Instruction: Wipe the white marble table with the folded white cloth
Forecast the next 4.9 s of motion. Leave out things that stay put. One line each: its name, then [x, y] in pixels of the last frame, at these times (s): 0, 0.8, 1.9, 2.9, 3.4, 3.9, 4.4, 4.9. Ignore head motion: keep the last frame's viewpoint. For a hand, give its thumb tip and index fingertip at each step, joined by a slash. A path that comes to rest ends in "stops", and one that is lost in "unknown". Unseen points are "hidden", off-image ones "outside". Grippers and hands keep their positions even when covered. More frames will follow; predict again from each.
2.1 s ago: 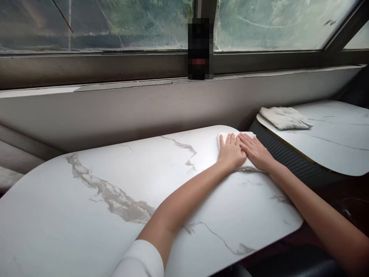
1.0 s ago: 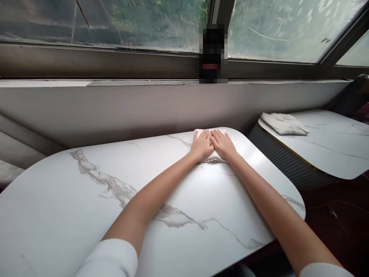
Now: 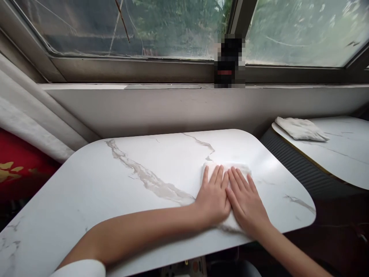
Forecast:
folded white cloth: [227, 194] [196, 152] [193, 212] [169, 141] [164, 159] [128, 241] [138, 162] [136, 146]
left hand: [232, 193]/[231, 172] [196, 148]/[196, 139] [194, 207]/[195, 184] [166, 135]/[168, 130] [162, 151]/[163, 143] [123, 231]/[136, 201] [135, 155]/[137, 145] [129, 142]/[134, 134]
right hand: [228, 190]/[226, 169] [194, 145]/[195, 138] [195, 207]/[192, 182] [168, 137]/[167, 130] [163, 155]/[163, 144] [119, 247]/[124, 207] [135, 156]/[137, 146] [129, 142]/[133, 134]

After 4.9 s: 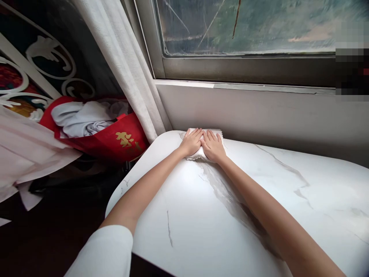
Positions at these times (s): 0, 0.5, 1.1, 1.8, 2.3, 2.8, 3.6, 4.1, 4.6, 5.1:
folded white cloth: [204, 145] [181, 202] [145, 197] [175, 140] [153, 177] [147, 217] [199, 141] [195, 181] [205, 240] [223, 147]
left hand: [200, 139]/[203, 132] [180, 191]/[187, 174] [142, 187]/[152, 170] [173, 135]/[177, 128] [152, 171]/[159, 156] [145, 207]/[154, 183] [196, 135]/[198, 129] [192, 174]/[197, 159] [205, 228]/[212, 198] [223, 141]/[225, 134]
right hand: [202, 140]/[203, 132] [175, 201]/[182, 176] [134, 197]/[146, 174] [171, 136]/[175, 129] [141, 179]/[154, 160] [136, 213]/[148, 187] [198, 134]/[198, 129] [194, 175]/[196, 159] [204, 236]/[202, 199] [226, 140]/[225, 134]

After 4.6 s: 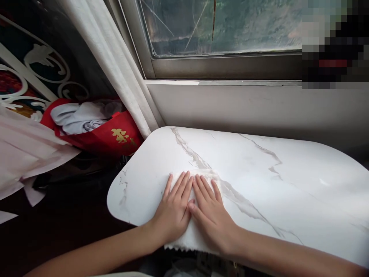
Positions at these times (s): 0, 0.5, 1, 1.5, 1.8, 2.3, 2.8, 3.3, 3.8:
folded white cloth: [191, 208] [211, 137] [219, 146] [237, 223] [239, 212] [242, 144] [248, 159] [288, 245] [271, 165]
left hand: [192, 200]/[198, 177] [211, 132]/[212, 126] [218, 141]/[218, 133] [236, 217]/[238, 192] [241, 206]/[241, 183] [242, 138]/[242, 131] [248, 155]/[247, 144] [292, 245]/[284, 209] [272, 159]/[272, 148]
right hand: [190, 203]/[190, 178] [213, 130]/[212, 126] [221, 142]/[219, 134] [236, 223]/[235, 193] [242, 207]/[237, 181] [246, 140]/[242, 132] [252, 156]/[248, 144] [285, 245]/[291, 215] [277, 158]/[270, 147]

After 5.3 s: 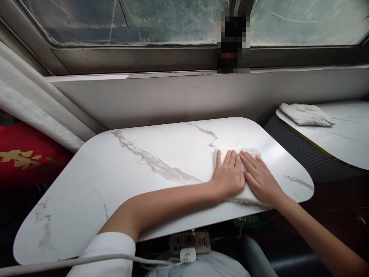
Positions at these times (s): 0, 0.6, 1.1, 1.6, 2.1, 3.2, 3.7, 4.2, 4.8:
folded white cloth: [241, 175] [230, 128] [239, 139] [280, 183] [260, 148] [256, 155] [257, 186] [227, 137] [218, 130]
left hand: [244, 170]/[239, 155] [231, 124]/[229, 117] [240, 133]/[237, 126] [286, 180]/[277, 162] [262, 142]/[257, 133] [260, 149]/[257, 139] [261, 185]/[257, 166] [225, 131]/[224, 124] [218, 125]/[216, 119]
right hand: [245, 169]/[237, 153] [234, 124]/[228, 118] [242, 135]/[236, 126] [286, 184]/[279, 164] [265, 142]/[256, 133] [262, 150]/[257, 139] [262, 186]/[261, 165] [228, 132]/[224, 124] [221, 125]/[217, 119]

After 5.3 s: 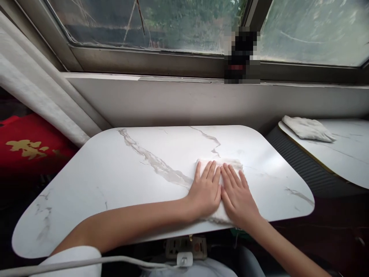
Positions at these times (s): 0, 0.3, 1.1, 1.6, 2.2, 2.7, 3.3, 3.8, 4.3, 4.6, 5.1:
folded white cloth: [220, 189] [214, 206] [192, 134] [192, 146] [170, 207] [164, 139] [159, 146] [130, 213] [135, 159] [139, 137] [114, 140]
left hand: [222, 185]/[222, 167] [213, 203]/[215, 182] [189, 125]/[192, 122] [190, 140]/[192, 133] [165, 198]/[172, 177] [161, 134]/[163, 128] [156, 140]/[158, 133] [126, 201]/[135, 179] [131, 153]/[135, 143] [135, 132]/[139, 126] [109, 134]/[115, 128]
right hand: [223, 187]/[220, 166] [214, 206]/[213, 181] [193, 130]/[192, 122] [193, 144]/[193, 134] [168, 213]/[167, 178] [164, 135]/[163, 128] [159, 140]/[159, 132] [129, 227]/[128, 185] [134, 151]/[134, 142] [136, 133]/[139, 125] [108, 136]/[114, 127]

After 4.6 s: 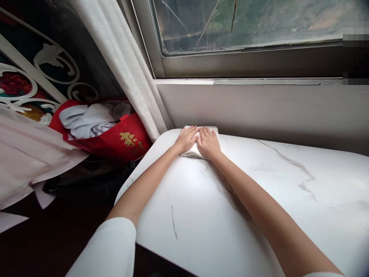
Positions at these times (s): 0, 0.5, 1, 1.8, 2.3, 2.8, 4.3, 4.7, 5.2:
folded white cloth: [198, 142] [177, 140] [149, 187] [172, 150] [186, 141] [179, 203] [224, 153] [234, 206] [275, 270]
left hand: [196, 135]/[199, 129] [174, 134]/[179, 129] [145, 179]/[152, 165] [169, 144]/[172, 137] [183, 137]/[187, 130] [175, 195]/[180, 175] [223, 147]/[225, 138] [232, 197]/[234, 178] [272, 260]/[274, 221]
right hand: [199, 137]/[201, 129] [175, 136]/[179, 128] [142, 188]/[151, 166] [171, 145]/[172, 136] [186, 138]/[188, 130] [177, 200]/[177, 176] [227, 150]/[227, 139] [236, 203]/[233, 179] [278, 264]/[267, 218]

